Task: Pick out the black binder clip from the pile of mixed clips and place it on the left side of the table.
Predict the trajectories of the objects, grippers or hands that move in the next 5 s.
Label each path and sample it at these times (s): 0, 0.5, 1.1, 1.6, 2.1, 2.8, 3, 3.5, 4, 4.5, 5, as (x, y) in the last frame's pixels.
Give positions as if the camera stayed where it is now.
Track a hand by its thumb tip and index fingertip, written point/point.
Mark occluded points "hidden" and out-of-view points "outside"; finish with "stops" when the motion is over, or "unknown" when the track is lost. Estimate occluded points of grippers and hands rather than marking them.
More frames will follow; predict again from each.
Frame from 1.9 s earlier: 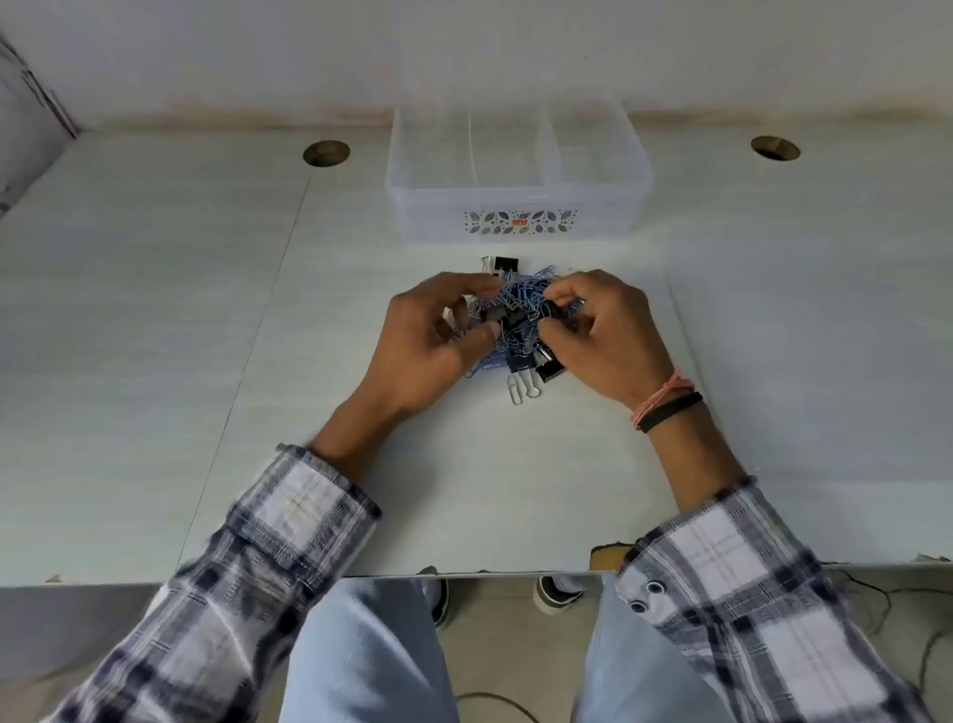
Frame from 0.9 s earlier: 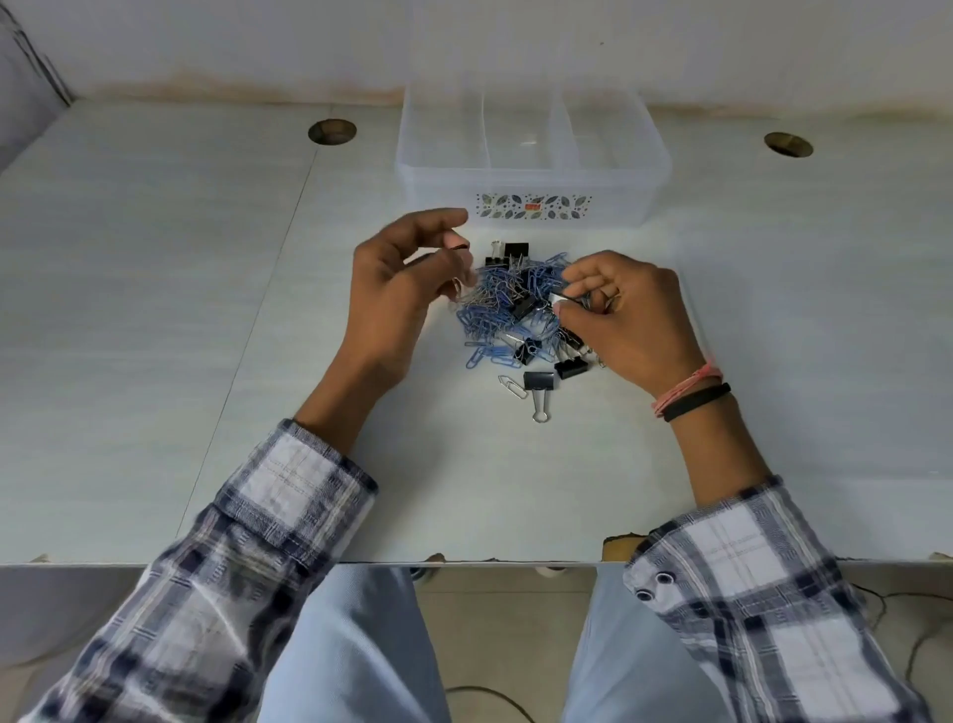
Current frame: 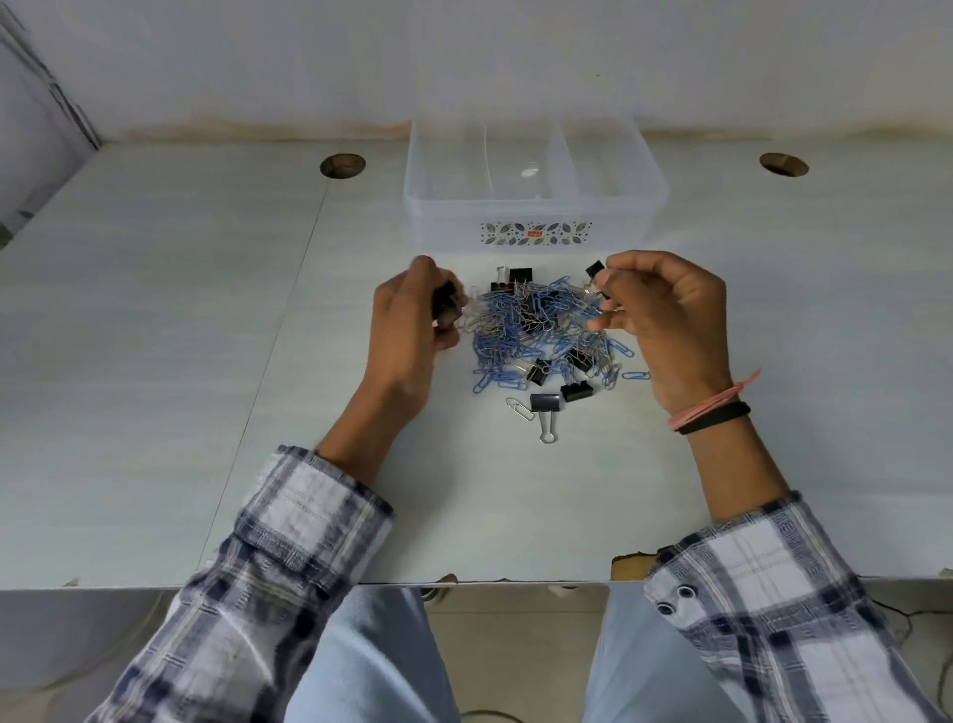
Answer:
black binder clip: (596, 273) (567, 283) (476, 307) (437, 325) (428, 318) (396, 302) (369, 301) (374, 303) (365, 300) (353, 308) (363, 296)
black binder clip: (444, 300) (407, 316) hidden hidden hidden hidden (385, 318) (385, 318) (385, 318) (385, 318) hidden
black binder clip: (545, 402) (545, 402) (545, 402) (545, 402) (535, 412) (562, 285) (543, 280) (565, 284) (405, 294) (381, 294) (348, 310)
black binder clip: (576, 391) (576, 391) (576, 391) (570, 360) (575, 361) stops
left hand: (440, 280)/(461, 303) (422, 298)/(426, 293) (463, 298)/(476, 300) (457, 271)/(460, 306) (437, 259)/(451, 297) (412, 255)/(420, 279) (383, 254)/(392, 275) (375, 263)/(386, 277) (384, 308)/(374, 274) (374, 340)/(356, 287) (454, 282)/(461, 266)
right hand: (603, 282)/(605, 271) (574, 293)/(579, 284) (564, 372)/(563, 361) (570, 376)/(574, 376) (515, 420)/(525, 398) (562, 280)/(536, 274) (546, 270)/(523, 280) (526, 287)/(528, 280) (413, 307)/(401, 277) (398, 331)/(391, 301) (581, 283)/(574, 268)

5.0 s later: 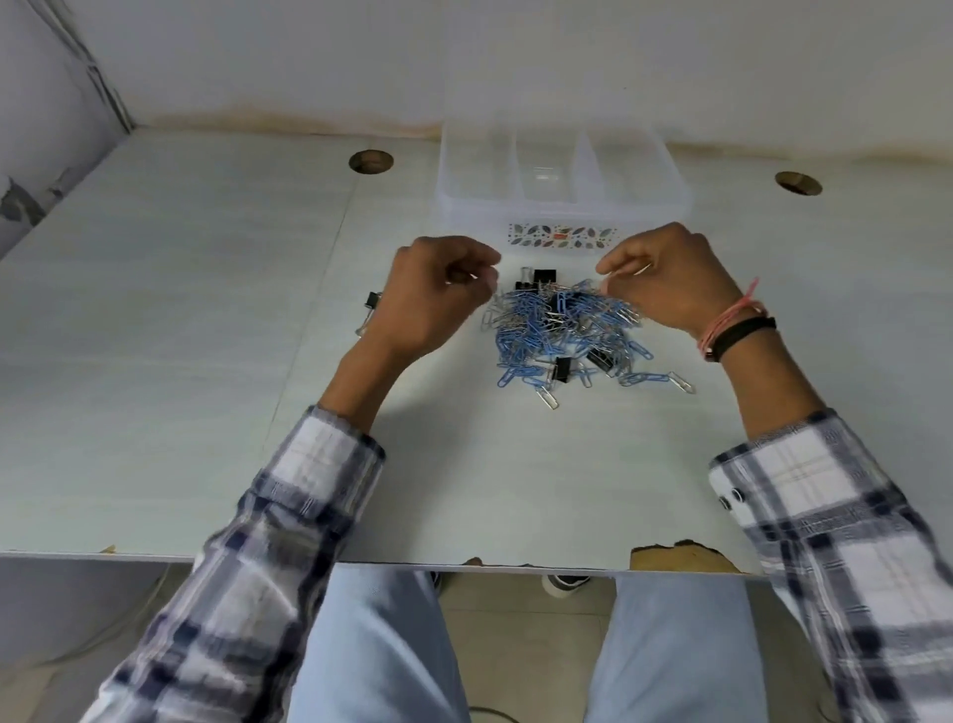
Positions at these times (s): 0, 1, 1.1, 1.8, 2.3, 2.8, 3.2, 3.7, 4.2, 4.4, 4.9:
black binder clip: (393, 286) (436, 259) stops
black binder clip: (545, 277) (545, 277) (545, 277) (545, 277) (545, 277) (543, 279) (532, 261) (511, 278) (511, 286) (515, 297) (500, 246)
black binder clip: (524, 286) (512, 301) (510, 301) (504, 298) (505, 264) hidden hidden hidden hidden hidden hidden
black binder clip: hidden (569, 307) (569, 307) (569, 313) (569, 317) (569, 318) (603, 266) (614, 265) (622, 272) (615, 302) (613, 309)
black binder clip: hidden (563, 309) (563, 309) (563, 309) (563, 309) (563, 309) (563, 309) (563, 309) (567, 309) (571, 313) (555, 208)
left hand: (485, 279)/(492, 264) (506, 299)/(525, 265) (506, 298)/(522, 268) (507, 310)/(520, 280) (496, 256)/(519, 262) (550, 277)/(539, 278) (527, 249)/(533, 251) (553, 298)/(546, 304) (548, 324)/(544, 316) (561, 333)/(558, 319) (522, 239)/(523, 232)
right hand: (606, 286)/(599, 271) (606, 297)/(586, 303) (598, 290)/(584, 288) (576, 306)/(562, 292) (575, 314)/(571, 299) (571, 324)/(559, 295) (606, 273)/(593, 256) (606, 279)/(614, 258) (598, 281)/(607, 265) (600, 285)/(593, 271) (591, 277)/(592, 291)

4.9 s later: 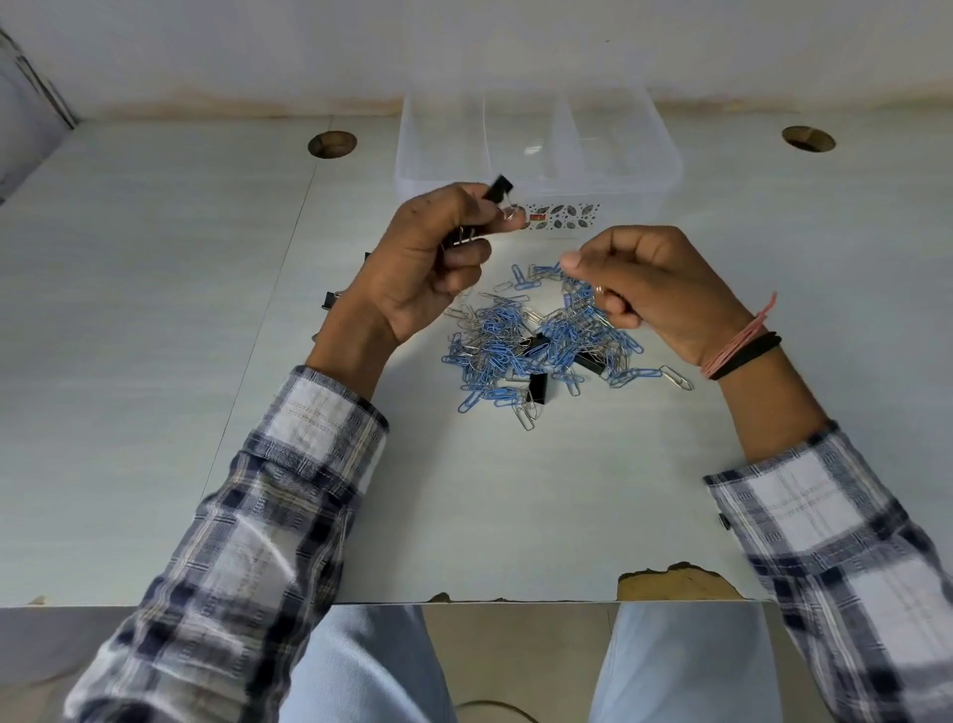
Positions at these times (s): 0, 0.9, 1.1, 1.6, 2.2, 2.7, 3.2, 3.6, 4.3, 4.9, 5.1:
black binder clip: (538, 388) (538, 388) (538, 388) (538, 388) (538, 388) (538, 388) (538, 388) (538, 388) (524, 381) (513, 375) (512, 374)
black binder clip: (596, 298) (591, 315) (581, 318) (588, 317) (592, 301) (618, 263) (615, 278) (636, 251) (663, 254) (708, 333) (651, 365)
black binder clip: (533, 344) (533, 344) (531, 347) (525, 348) (544, 318) (548, 282) (522, 262) (562, 247) (641, 217) hidden hidden
left hand: (486, 223)/(486, 215) (382, 263)/(380, 264) (405, 224)/(406, 228) (519, 316)/(523, 287) (501, 318)/(518, 301) (518, 295)/(520, 290) (492, 258)/(499, 253) (544, 313)/(537, 301) (542, 381)/(551, 358) (521, 387)/(544, 349) (518, 390)/(544, 353)
right hand: (568, 263)/(571, 278) (534, 350)/(527, 329) (533, 353)/(533, 340) (525, 351)/(527, 339) (553, 316)/(552, 326) (572, 264)/(566, 279) (555, 287)/(554, 293) (612, 214)/(618, 235) (643, 206)/(639, 228) (657, 294)/(640, 303) (601, 378)/(602, 389)

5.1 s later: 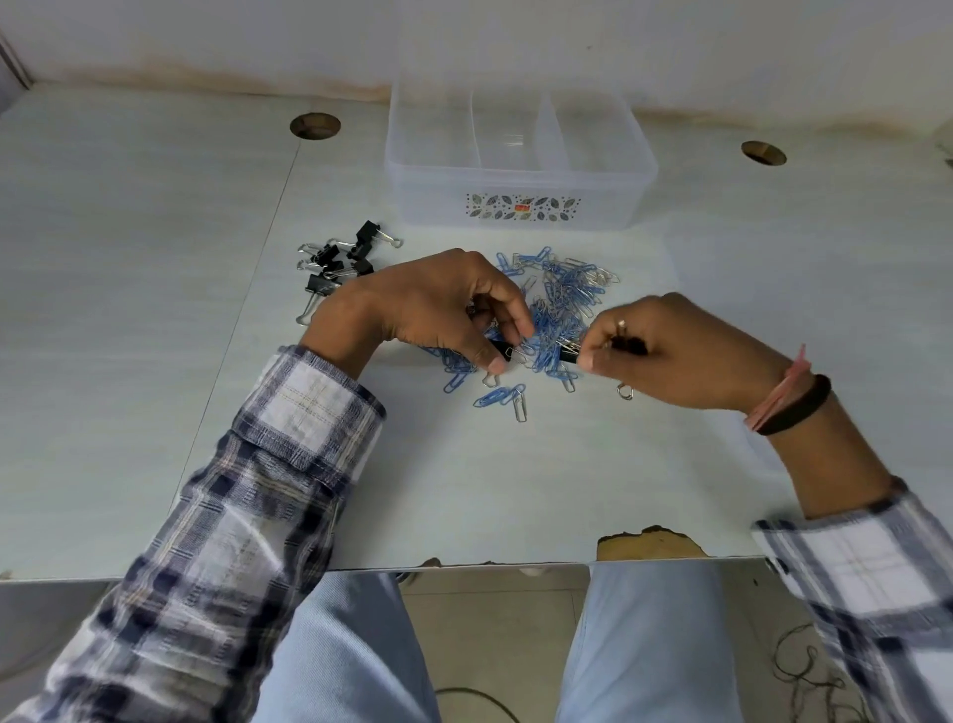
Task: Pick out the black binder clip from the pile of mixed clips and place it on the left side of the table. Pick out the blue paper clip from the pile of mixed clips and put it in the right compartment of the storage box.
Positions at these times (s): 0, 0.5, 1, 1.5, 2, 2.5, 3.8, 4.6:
black binder clip: (570, 353) (569, 348) (555, 355) (575, 333) (597, 309) (643, 277) (668, 311) (668, 311)
black binder clip: (503, 350) (508, 348) (517, 310) (571, 286) (573, 242) (629, 259) hidden hidden
black binder clip: (630, 346) (612, 350) (591, 354) (620, 330) (607, 305) (648, 286) hidden hidden
bunch of blue and silver paper clips: hidden hidden hidden hidden hidden hidden (540, 315) (521, 318)
left hand: (505, 369)/(529, 336) (499, 356)/(519, 339) (502, 323)/(519, 296) (523, 314)/(545, 283) (540, 252)/(542, 236) (524, 184)/(551, 209) (529, 227)/(535, 249) (488, 369)/(472, 275)
right hand: (583, 358)/(584, 369) (568, 359)/(571, 347) (553, 355)/(558, 349) (586, 285)/(575, 293) (592, 246)/(552, 261) (620, 237)/(605, 247) (662, 245)/(645, 237) (566, 299)/(571, 307)

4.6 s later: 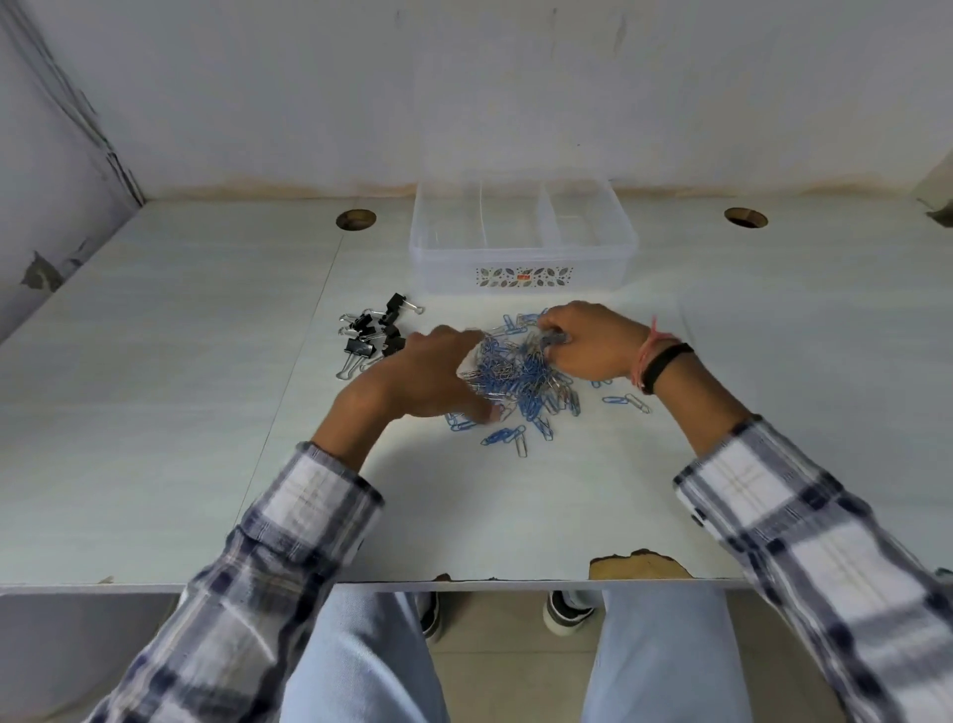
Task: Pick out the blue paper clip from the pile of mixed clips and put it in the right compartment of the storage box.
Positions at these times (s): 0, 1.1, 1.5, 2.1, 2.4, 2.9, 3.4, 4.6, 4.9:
bunch of blue and silver paper clips: (521, 368) (543, 355) (603, 233) (581, 242) stops
bunch of blue and silver paper clips: hidden hidden (517, 374) (517, 374) (517, 374) (521, 369) (513, 358) (587, 221) (578, 237)
left hand: (493, 412)/(480, 334) (510, 349)/(512, 342) (563, 223)/(557, 218) (582, 207)/(580, 208) (578, 225)/(579, 221) (516, 429)/(512, 310) (515, 389)/(502, 354) (587, 200)/(586, 197) (585, 208)/(583, 206)
right hand: (559, 351)/(564, 358) (555, 356)/(556, 348) (611, 219)/(612, 217) (633, 200)/(616, 193) (627, 244)/(621, 244) (547, 409)/(528, 311) (513, 401)/(520, 370) (606, 209)/(600, 206) (626, 207)/(612, 203)

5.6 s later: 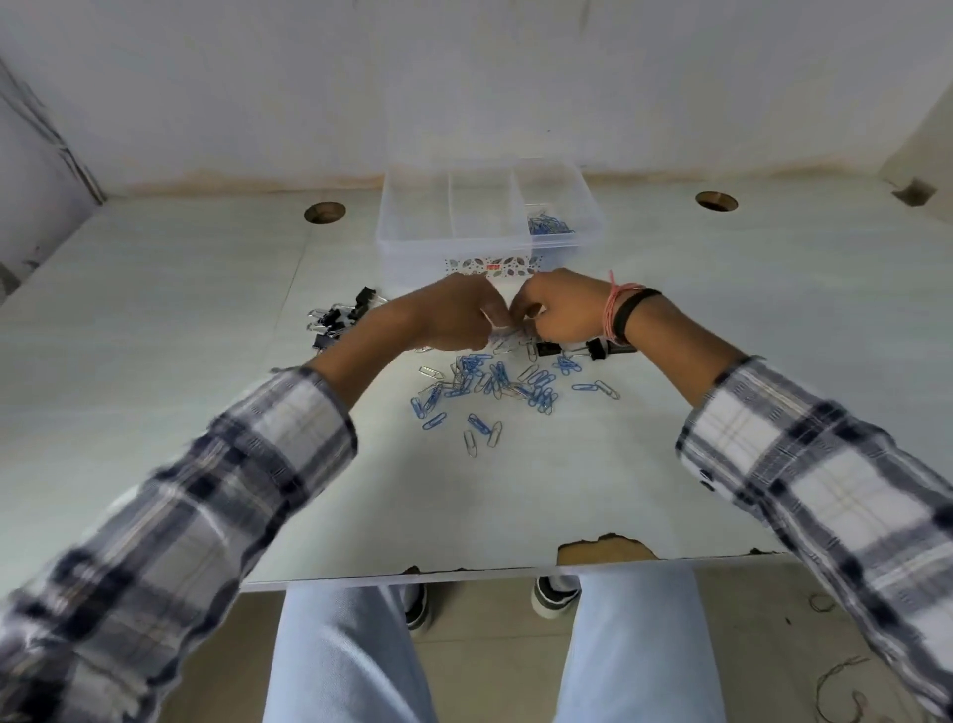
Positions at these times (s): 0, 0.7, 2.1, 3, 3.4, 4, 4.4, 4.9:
bunch of blue and silver paper clips: (490, 382) (505, 375) (502, 374) (494, 358) (490, 366) (559, 238) (579, 192) (557, 222)
left hand: (470, 334)/(506, 321) (483, 382)/(482, 334) (474, 451)/(457, 342) (468, 370)/(480, 352) (467, 364)/(470, 359) (531, 227)/(530, 231) (554, 193)/(555, 188) (536, 206)/(538, 201)
right hand: (538, 321)/(515, 326) (603, 297)/(581, 290) (549, 417)/(549, 363) (487, 374)/(498, 371) (499, 363)/(503, 362) (554, 230)/(545, 232) (579, 182)/(570, 179) (583, 201)/(577, 202)

